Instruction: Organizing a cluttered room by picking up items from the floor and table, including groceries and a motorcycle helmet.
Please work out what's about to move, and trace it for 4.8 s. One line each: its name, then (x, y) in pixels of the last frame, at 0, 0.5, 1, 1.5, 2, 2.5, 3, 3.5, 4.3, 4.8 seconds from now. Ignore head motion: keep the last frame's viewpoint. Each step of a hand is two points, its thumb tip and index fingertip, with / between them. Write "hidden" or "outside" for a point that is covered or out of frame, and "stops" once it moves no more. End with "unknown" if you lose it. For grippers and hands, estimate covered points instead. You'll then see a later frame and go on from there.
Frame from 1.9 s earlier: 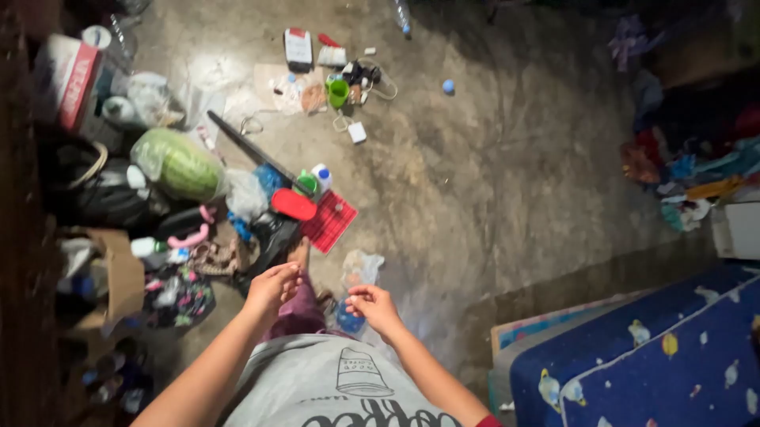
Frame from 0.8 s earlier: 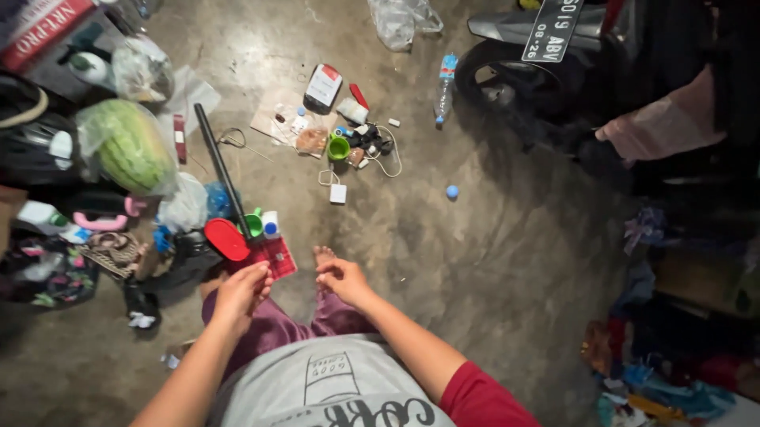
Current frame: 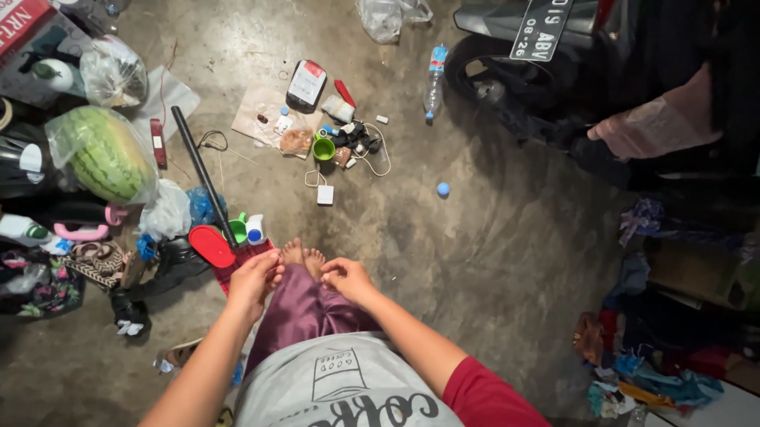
small clear packet of brown powder: (342, 157) (342, 157) (342, 157) (342, 157) (342, 157) (342, 157) (342, 157) (342, 157) (342, 164) (354, 173)
left hand: (277, 254)/(278, 252) (278, 251)/(278, 248) (307, 253)/(303, 249) (364, 265)/(359, 261) (378, 265)/(373, 262) (362, 228)/(361, 228) (349, 191)/(347, 191) (347, 178)/(338, 177) (348, 174)/(333, 174) (356, 187)/(350, 177)
right hand: (326, 276)/(321, 268) (325, 271)/(323, 262) (349, 266)/(346, 258) (399, 260)/(395, 253) (411, 258)/(407, 252) (383, 217)/(382, 214) (356, 173)/(352, 171) (350, 164)/(347, 161) (353, 174)/(354, 172) (356, 182)/(355, 175)

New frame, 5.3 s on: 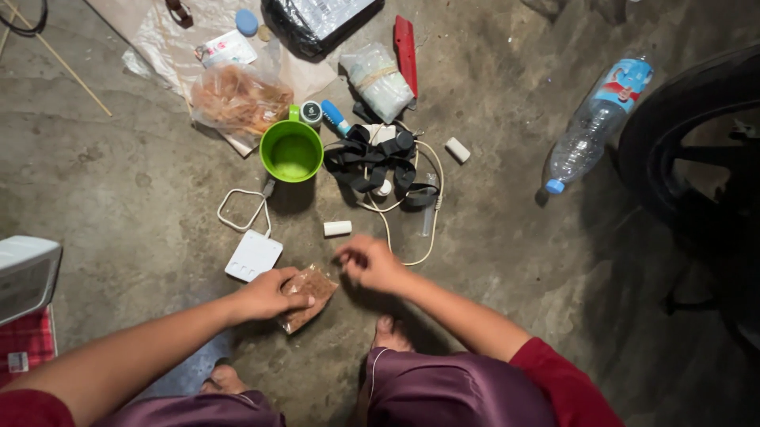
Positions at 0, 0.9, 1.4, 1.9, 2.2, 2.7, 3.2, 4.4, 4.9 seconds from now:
small clear packet of brown powder: (306, 297) (319, 255) (327, 240) (339, 222) (352, 224) hidden hidden hidden hidden
small dark bottle with white cap: (382, 189) (384, 186) (388, 204) (392, 191) (395, 194) hidden hidden hidden hidden
left hand: (314, 302)/(306, 285) (315, 253)/(325, 247) (326, 241)/(334, 233) (338, 229)/(344, 222) (355, 232)/(362, 223) outside unknown
right hand: (346, 264)/(336, 253) (371, 199)/(387, 174) (373, 210)/(381, 193) (380, 199)/(384, 181) (380, 204)/(386, 184) outside/(335, 420) unknown

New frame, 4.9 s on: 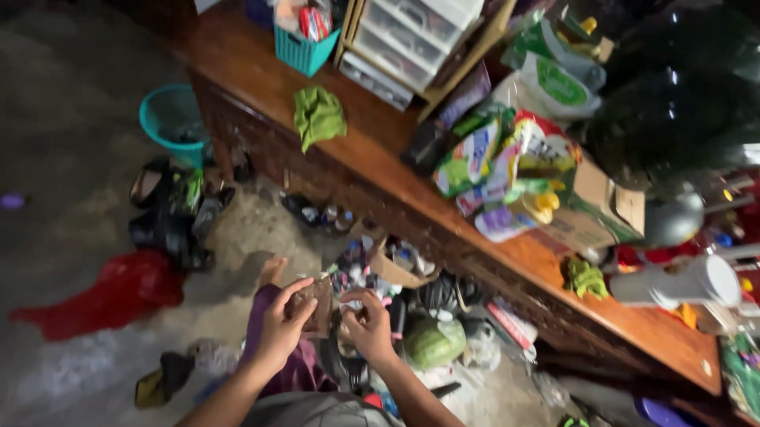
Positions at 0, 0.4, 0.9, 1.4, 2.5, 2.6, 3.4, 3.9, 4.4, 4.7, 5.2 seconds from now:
small clear packet of brown powder: (310, 306) (296, 158) (296, 82) (292, 89) (340, 76) (356, 99) (413, 234) (430, 321) outside outside outside
small dark bottle with white cap: (354, 307) (344, 146) (328, 46) (318, 9) hidden hidden hidden hidden hidden hidden hidden
left hand: (314, 301)/(310, 283) (298, 156)/(295, 144) (294, 75)/(290, 68) (293, 82)/(289, 76) (335, 76)/(341, 67) (352, 98)/(359, 91) (408, 234)/(425, 236) (424, 323)/(446, 323) outside outside outside
right hand: (348, 306)/(341, 304) (336, 147)/(344, 140) (317, 49)/(330, 39) (310, 13)/(321, 3) (358, 82)/(362, 85) (372, 101)/(376, 106) (417, 245)/(428, 249) (434, 335)/(445, 342) outside outside outside

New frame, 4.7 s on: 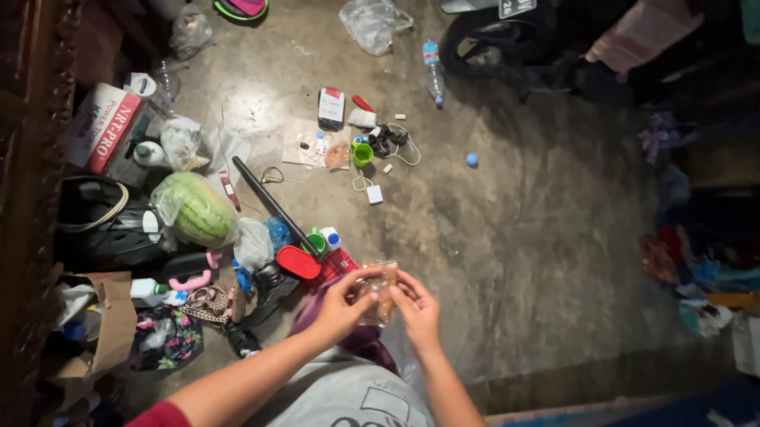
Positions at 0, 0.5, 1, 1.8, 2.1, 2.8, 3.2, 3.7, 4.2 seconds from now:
small clear packet of brown powder: (375, 292) (410, 205) (391, 106) outside outside outside outside hidden outside
left hand: (375, 296)/(380, 273) (411, 202)/(413, 182) (396, 101)/(381, 80) outside outside outside outside outside outside
right hand: (393, 290)/(397, 273) (426, 199)/(426, 186) (401, 92)/(396, 78) outside outside outside outside unknown

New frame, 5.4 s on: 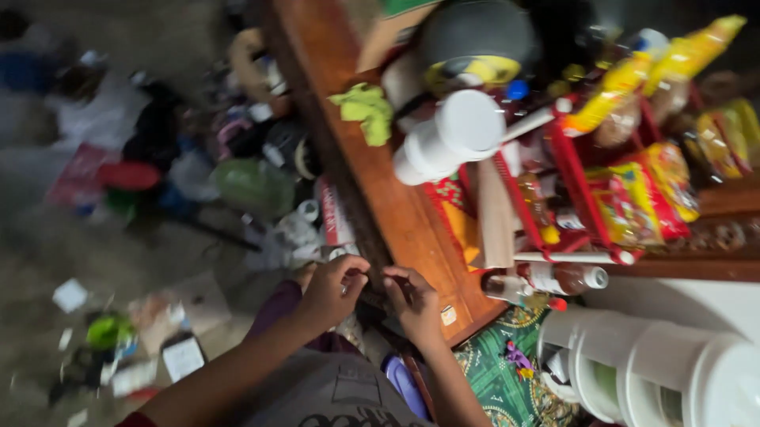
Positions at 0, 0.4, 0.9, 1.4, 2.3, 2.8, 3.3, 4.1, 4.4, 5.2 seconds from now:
left hand: (367, 275)/(368, 266) (278, 302)/(276, 292) (157, 314)/(158, 302) (63, 316)/(64, 302) outside outside outside outside outside outside
right hand: (385, 281)/(385, 271) (292, 302)/(288, 294) (174, 319)/(162, 312) (76, 320)/(70, 310) outside outside outside outside outside outside

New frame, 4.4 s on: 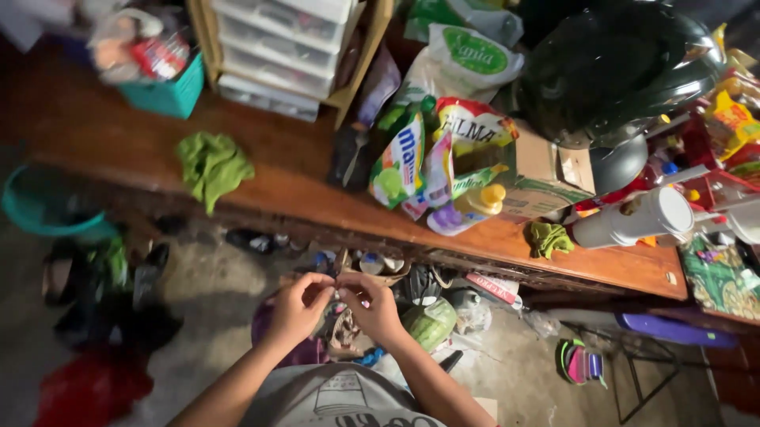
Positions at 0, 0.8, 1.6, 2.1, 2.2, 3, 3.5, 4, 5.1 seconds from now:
dark green motorcycle helmet: (617, 74) (617, 74) (617, 74) (617, 74) (617, 74) (617, 74) (613, 77) (617, 69) (410, 33)
left hand: (331, 287)/(332, 279) (359, 171)/(363, 168) (388, 141)/(392, 138) (395, 160)/(402, 138) (394, 162)/(399, 139) (502, 82)/(502, 65) (543, 42)/(528, 47) (569, 24)/(545, 30) outside
right hand: (340, 289)/(337, 278) (364, 166)/(365, 156) (443, 177)/(449, 163) (400, 213)/(403, 208) (401, 211)/(398, 219) (559, 163)/(570, 157) (629, 151)/(636, 148) (626, 144)/(643, 148) (433, 177)/(479, 151)

